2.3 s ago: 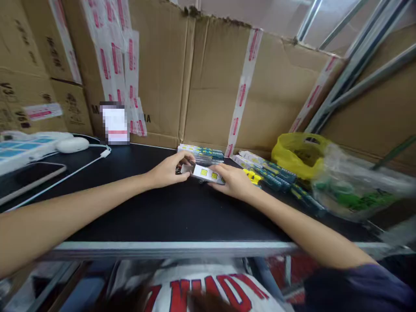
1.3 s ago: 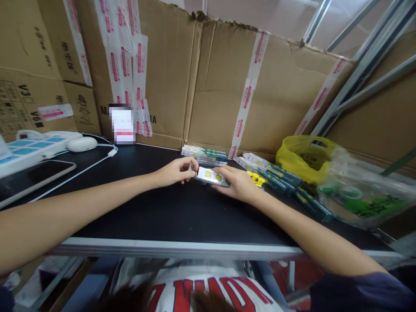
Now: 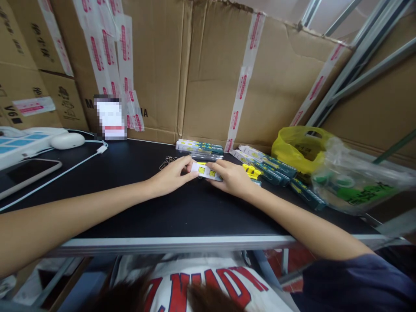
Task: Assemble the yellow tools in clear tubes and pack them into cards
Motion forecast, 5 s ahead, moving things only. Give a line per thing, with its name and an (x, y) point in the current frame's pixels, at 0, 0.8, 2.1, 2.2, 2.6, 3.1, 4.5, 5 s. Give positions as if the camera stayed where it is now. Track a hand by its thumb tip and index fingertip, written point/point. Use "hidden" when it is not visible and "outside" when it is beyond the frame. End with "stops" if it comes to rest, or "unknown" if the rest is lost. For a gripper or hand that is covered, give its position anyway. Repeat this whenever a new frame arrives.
white and green tool package: (209, 172) (205, 156) (199, 139) stops
yellow rod with metal spring: hidden (208, 172) (208, 172) (208, 172) (208, 172) (203, 174) stops
left hand: (198, 173)/(188, 173) (178, 150)/(170, 154) (183, 132)/(181, 139) unknown
right hand: (209, 179)/(207, 166) (227, 164)/(231, 158) (215, 144)/(218, 140) (217, 144)/(220, 140) (217, 147)/(220, 142) (226, 161)/(226, 162) (239, 172)/(234, 168) (239, 171)/(233, 170)

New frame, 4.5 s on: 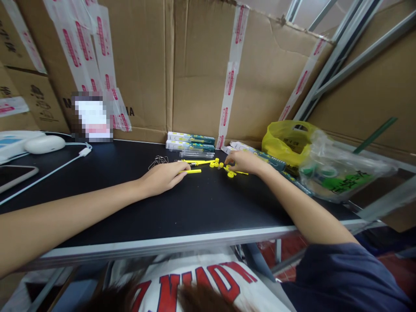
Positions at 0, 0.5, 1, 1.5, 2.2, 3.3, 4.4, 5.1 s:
yellow rod with metal spring: (191, 172) (192, 172) (192, 173) (193, 173) (193, 174) (192, 174) (190, 180) (195, 179)
small yellow round cap: hidden hidden hidden hidden (203, 172) (201, 172) (197, 182) hidden
left hand: (186, 174)/(188, 173) (186, 174)/(191, 173) (186, 175)/(190, 173) (186, 175)/(190, 173) (188, 176)/(193, 174) (188, 176)/(192, 175) (195, 186)/(193, 177) (187, 182)/(193, 179)
right hand: (230, 168)/(226, 165) (230, 167)/(225, 166) (229, 167)/(224, 165) (229, 166)/(227, 167) (201, 170)/(202, 172) (199, 177)/(200, 170) (194, 176)/(201, 175) (193, 181)/(200, 178)

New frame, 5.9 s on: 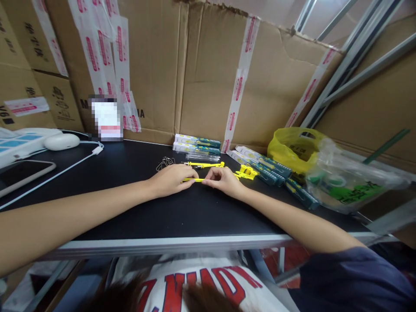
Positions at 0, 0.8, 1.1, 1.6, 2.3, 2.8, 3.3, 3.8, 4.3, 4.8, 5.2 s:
yellow rod with metal spring: (195, 180) (164, 142) (162, 142) (164, 146) (163, 141) (183, 168) (191, 175) (191, 178) (186, 182) stops
small metal hook: hidden hidden hidden hidden (168, 152) (202, 170) (201, 182) (197, 180) (196, 183) hidden hidden
left hand: (195, 181)/(197, 182) (163, 145)/(165, 144) (162, 145)/(164, 143) (164, 148)/(167, 147) (163, 145)/(164, 144) (184, 167)/(185, 169) (192, 176)/(191, 179) (193, 180)/(191, 186) (188, 182)/(186, 188) stops
right hand: (201, 182)/(207, 183) (168, 163)/(168, 163) (161, 161)/(159, 164) (164, 159)/(164, 163) (168, 155)/(167, 154) (200, 165)/(204, 162) (201, 176)/(206, 172) (196, 181)/(204, 178) (198, 183)/(203, 185) stops

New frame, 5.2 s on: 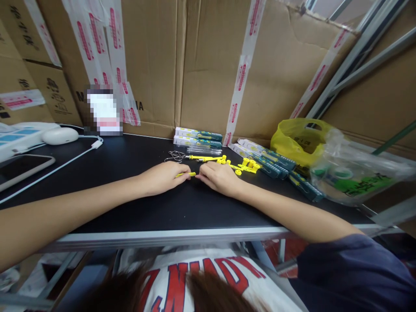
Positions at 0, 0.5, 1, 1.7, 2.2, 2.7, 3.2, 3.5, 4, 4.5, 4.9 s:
yellow rod with metal spring: (187, 175) (187, 175) (186, 175) (189, 176) (189, 175) (189, 175) (188, 176) (187, 175) (190, 174) (193, 170) (198, 169)
left hand: (190, 176)/(188, 181) (190, 176)/(187, 182) (190, 176)/(187, 182) (190, 177)/(186, 183) (189, 176)/(187, 182) (189, 176)/(188, 183) (190, 177)/(189, 183) (190, 176)/(189, 182) (189, 176)/(190, 182) (194, 172)/(192, 178) (198, 169)/(197, 174)
right hand: (197, 177)/(203, 177) (197, 176)/(204, 176) (197, 176)/(204, 178) (195, 180)/(203, 179) (195, 177)/(203, 177) (197, 176)/(205, 176) (200, 178)/(204, 178) (199, 177)/(205, 178) (197, 177)/(205, 177) (200, 173)/(208, 174) (206, 171)/(211, 171)

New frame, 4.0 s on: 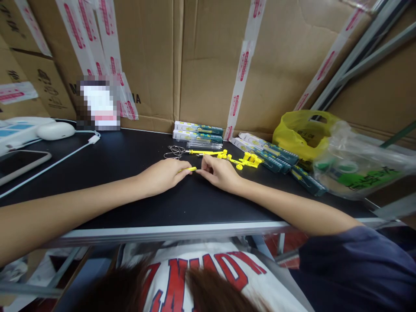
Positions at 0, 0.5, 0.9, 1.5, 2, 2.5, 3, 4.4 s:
yellow rod with metal spring: (190, 169) (194, 165) (199, 164) (196, 165) (198, 165) (198, 166) stops
small metal hook: (197, 171) (200, 168) (201, 167) (203, 167) (205, 166) hidden hidden hidden
left hand: (190, 171)/(190, 177) (194, 167)/(192, 173) (199, 164)/(197, 169) (196, 166)/(195, 172) stops
right hand: (198, 172)/(206, 171) (201, 168)/(208, 169) (206, 165)/(211, 166) (204, 167)/(210, 169) (206, 166)/(213, 166) (207, 165)/(214, 167) (204, 169)/(210, 169) (204, 166)/(210, 167)

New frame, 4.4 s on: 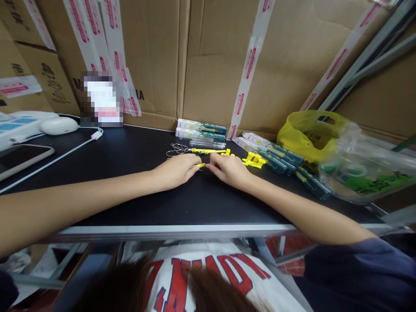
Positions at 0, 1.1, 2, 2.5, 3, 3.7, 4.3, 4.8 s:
yellow rod with metal spring: (198, 166) (198, 165) (199, 166) (201, 171) (201, 148) (200, 144) (193, 140) (193, 152)
small yellow round cap: hidden hidden hidden hidden (194, 144) (207, 159) (197, 160) (188, 167)
left hand: (199, 167)/(199, 171) (200, 166)/(201, 170) (203, 166)/(200, 168) (204, 174)/(202, 173) (200, 152)/(197, 143) (203, 145)/(200, 145) (197, 136)/(196, 128) (200, 144)/(198, 137)
right hand: (207, 165)/(212, 167) (207, 165)/(212, 167) (202, 170)/(214, 173) (203, 174)/(210, 167) (212, 155)/(220, 161) (200, 167)/(209, 174) (200, 171)/(205, 177) (217, 148)/(215, 146)

